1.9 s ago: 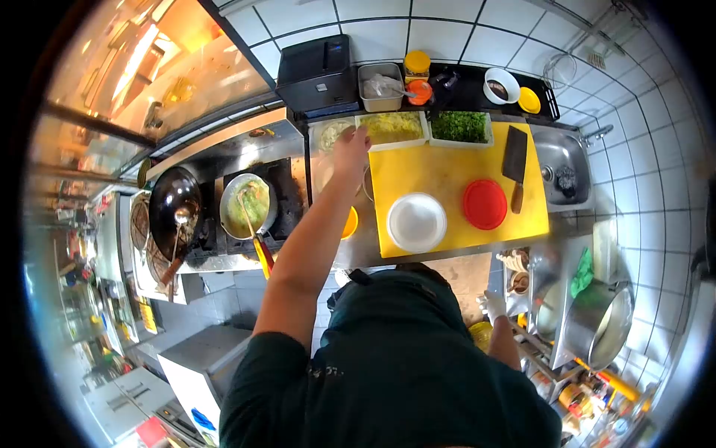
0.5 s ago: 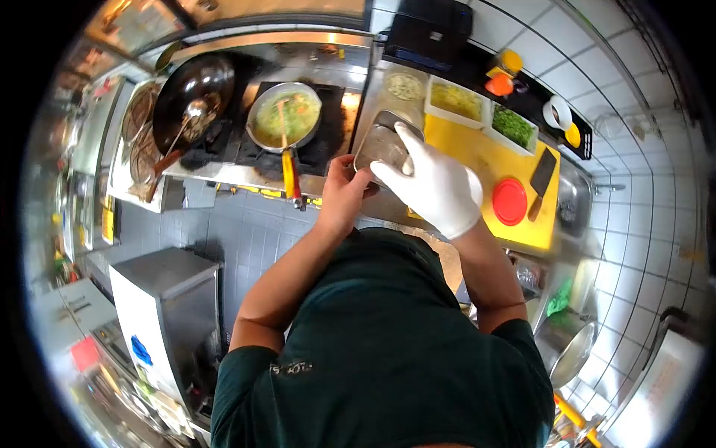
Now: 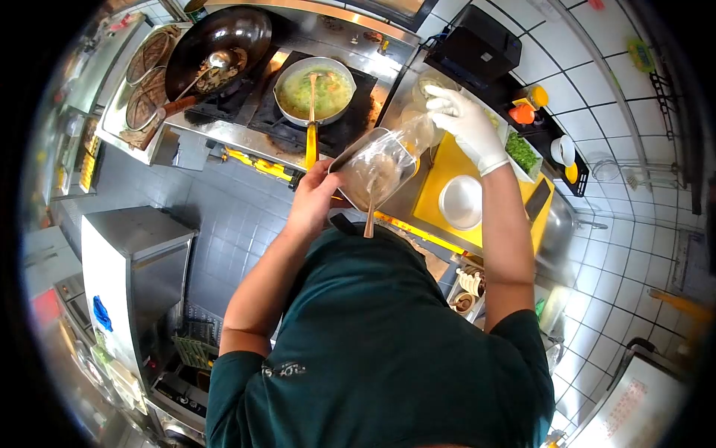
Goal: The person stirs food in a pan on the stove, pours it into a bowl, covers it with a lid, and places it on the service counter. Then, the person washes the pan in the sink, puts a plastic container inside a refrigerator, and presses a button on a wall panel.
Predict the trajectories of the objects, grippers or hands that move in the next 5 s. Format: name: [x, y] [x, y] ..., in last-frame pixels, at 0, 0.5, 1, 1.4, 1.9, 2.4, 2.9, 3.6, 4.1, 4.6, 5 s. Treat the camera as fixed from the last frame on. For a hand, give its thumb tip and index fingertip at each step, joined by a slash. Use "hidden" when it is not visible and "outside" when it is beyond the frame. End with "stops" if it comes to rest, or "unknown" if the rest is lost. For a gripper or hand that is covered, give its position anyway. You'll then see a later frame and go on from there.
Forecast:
metal seasoning tin with plastic liner: [375, 169] [365, 168] [361, 161] [379, 166] [390, 185] [386, 197] [379, 201] [381, 171] [370, 164] [372, 162] [367, 158]
metal spoon: [371, 206] [364, 201] [358, 199] [375, 199] [377, 214] [364, 221] [352, 212] [356, 173] [361, 186] [364, 175] [356, 171]
left hand: [340, 174]/[344, 166] [342, 167]/[346, 162] [336, 164]/[341, 155] [350, 163]/[349, 155] [351, 175]/[356, 163] [354, 173]/[359, 168] [360, 160]/[362, 167] [340, 184]/[341, 172] [372, 204]/[375, 192] [359, 212]/[375, 192] [356, 213]/[369, 190]
right hand: [439, 114]/[431, 88] [421, 175]/[399, 163] [425, 174]/[425, 161] [410, 185]/[404, 175] [402, 170]/[412, 139] [400, 170]/[393, 168] [401, 171]/[385, 173] [415, 157]/[396, 156] [413, 155]/[397, 154] [412, 156]/[404, 150] [409, 153]/[404, 146]

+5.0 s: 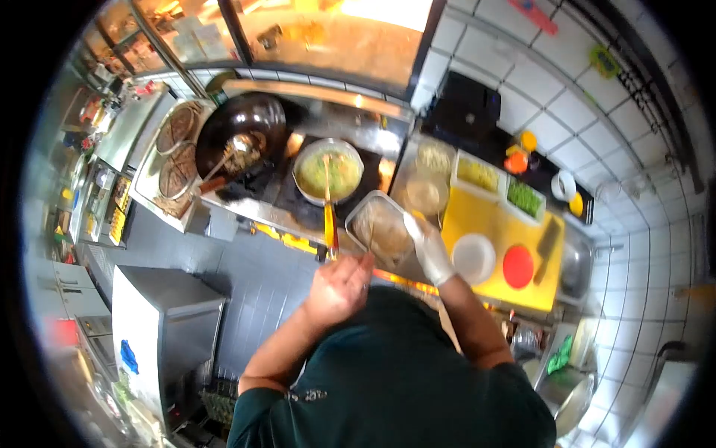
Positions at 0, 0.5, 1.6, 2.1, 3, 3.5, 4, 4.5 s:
metal seasoning tin with plastic liner: [381, 228] [382, 229] [379, 231] [378, 232] [378, 230] [380, 230] [382, 230] [402, 232]
metal spoon: [369, 242] [365, 238] [364, 244] [358, 246] [355, 246] [356, 246] [357, 245] [330, 214]
left hand: [363, 278]/[371, 259] [356, 264]/[359, 258] [356, 261]/[358, 253] [345, 251]/[348, 249] [321, 247]/[329, 246] [323, 247]/[332, 247] [321, 247]/[331, 245] [292, 222]/[302, 220]
right hand: [408, 223]/[405, 217] [409, 218]/[404, 217] [403, 220]/[400, 217] [403, 221]/[401, 216] [404, 219]/[398, 218] [407, 218]/[399, 221] [409, 218]/[401, 224] [428, 223]/[419, 225]

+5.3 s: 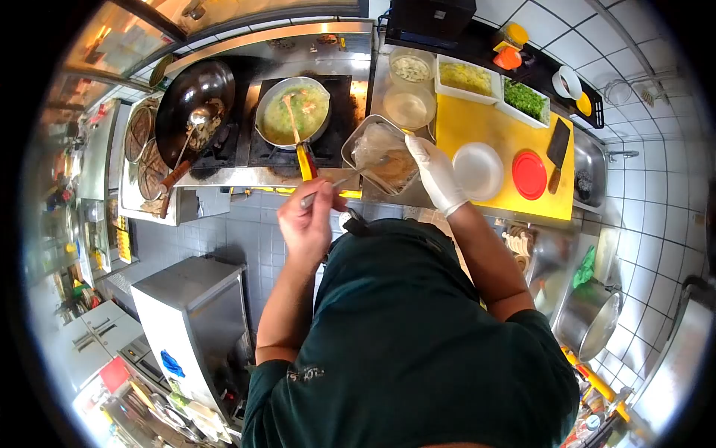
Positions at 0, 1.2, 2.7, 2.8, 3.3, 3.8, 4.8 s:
metal seasoning tin with plastic liner: [381, 155] [378, 159] [392, 157] [390, 155] [380, 145] [374, 165] [371, 178]
metal spoon: [345, 180] [351, 178] [266, 134] [262, 123] [330, 165] [338, 182] [341, 211]
left hand: [323, 187]/[329, 182] [333, 179]/[339, 176] [234, 151]/[246, 149] [238, 143]/[249, 139] [302, 163]/[308, 155] [290, 161]/[293, 143] [337, 184]/[342, 158]
right hand: [408, 140]/[406, 140] [406, 143]/[400, 143] [420, 142]/[412, 149] [418, 142]/[412, 146] [407, 130]/[398, 130] [394, 139]/[380, 143] [402, 142]/[405, 134]

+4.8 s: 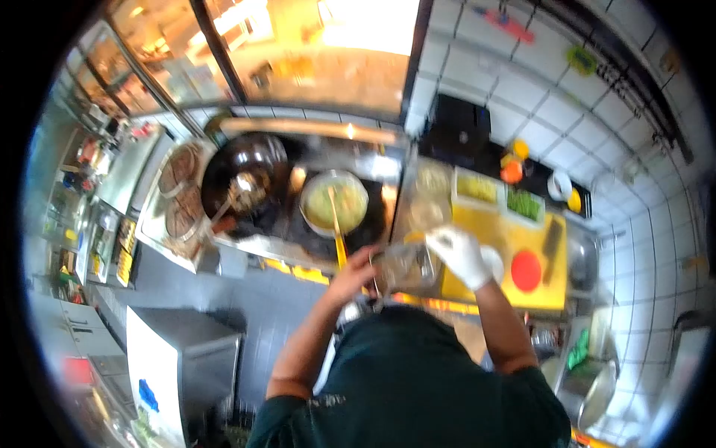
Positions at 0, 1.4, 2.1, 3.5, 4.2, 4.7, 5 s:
metal seasoning tin with plastic liner: [404, 268] [442, 238] [489, 184] [493, 156] stops
metal spoon: [377, 291] hidden [503, 207] [510, 166] stops
yellow-handled ladle: [337, 228] [337, 228] [337, 228] [337, 228] [345, 225] [328, 244] [346, 220]
left hand: [377, 269]/[381, 250] [427, 248]/[422, 230] [482, 194]/[480, 185] [338, 270]/[351, 248] [332, 266]/[341, 254] [313, 280]/[321, 271] [337, 259]/[344, 249]
right hand: [431, 242]/[434, 236] [450, 253]/[448, 251] [542, 253]/[544, 240] [517, 277]/[520, 267] [485, 309]/[490, 299] [497, 304]/[502, 294] [503, 295]/[511, 285]

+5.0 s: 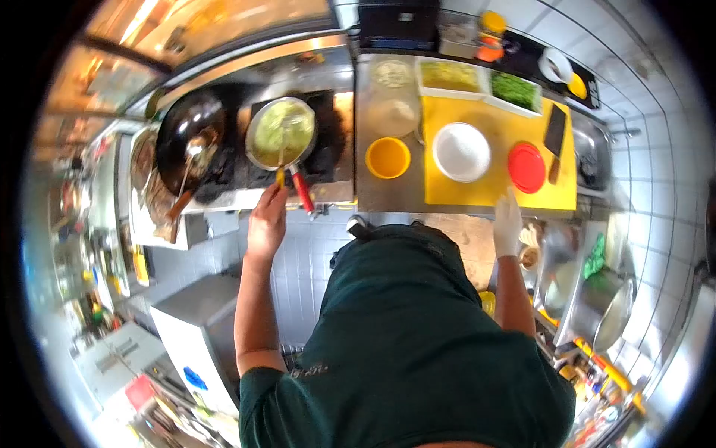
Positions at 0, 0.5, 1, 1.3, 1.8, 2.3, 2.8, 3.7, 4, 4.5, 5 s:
yellow-handled ladle: [282, 155] [289, 168] [291, 163] [292, 169] stops
translucent rectangular lid: hidden hidden hidden hidden hidden hidden hidden hidden [593, 78] [529, 141] [486, 120]
translucent rectangular lid: hidden hidden hidden hidden hidden hidden hidden hidden [595, 81] [540, 142] [527, 151]
left hand: [280, 203]/[283, 189] [318, 209]/[317, 192] [334, 204]/[315, 177] [368, 196]/[351, 170] [363, 217]/[352, 200] [372, 206]/[365, 188] [371, 209]/[366, 193] [449, 156]/[454, 130] [503, 97]/[511, 87] [483, 130]/[491, 132] [468, 121]/[468, 121]
right hand: [498, 203]/[508, 189] [517, 172]/[526, 160] [592, 65]/[604, 41] unknown

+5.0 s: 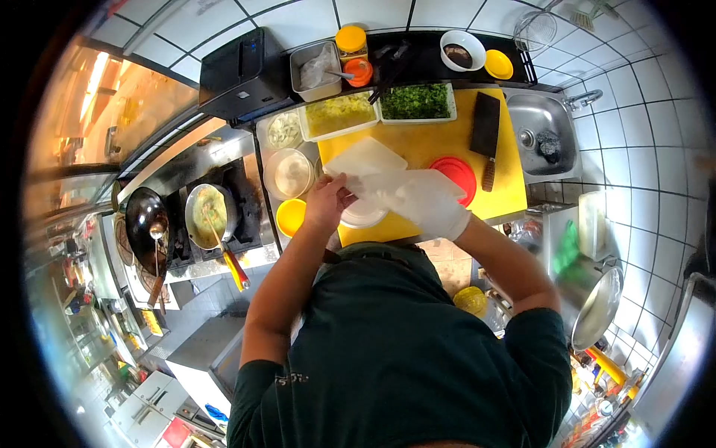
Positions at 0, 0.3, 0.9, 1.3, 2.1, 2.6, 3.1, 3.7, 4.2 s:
translucent rectangular lid: [365, 164] [341, 147] [339, 116] [338, 115] [340, 115] [348, 123] [350, 122] [354, 137] [352, 136]
translucent rectangular lid: [409, 193] [442, 174] [483, 231] [470, 213] [451, 152] [480, 176] [418, 182] [404, 199] [410, 182]
white tub of chopped greens: [416, 102] [416, 102] [416, 102] [416, 102] [417, 102] [441, 122] stops
white tub of yellow vegetables: [340, 114] [340, 114] [340, 114] [340, 114] [340, 114] [348, 126] [349, 126] [354, 141] [352, 140]
left hand: [341, 175]/[345, 172] [306, 159]/[308, 153] [302, 113]/[295, 112] [304, 120]/[290, 113] [304, 133]/[301, 114] [314, 153]/[320, 134] [326, 148]/[321, 128] [338, 160]/[326, 138] [357, 158]/[327, 134]
right hand: [397, 201]/[387, 190] [465, 165]/[457, 151] [491, 180]/[469, 186] [464, 166]/[458, 160] [452, 114]/[451, 114] [475, 137]/[473, 137] [408, 124]/[410, 121] [394, 150]/[397, 157] [387, 137]/[389, 111]

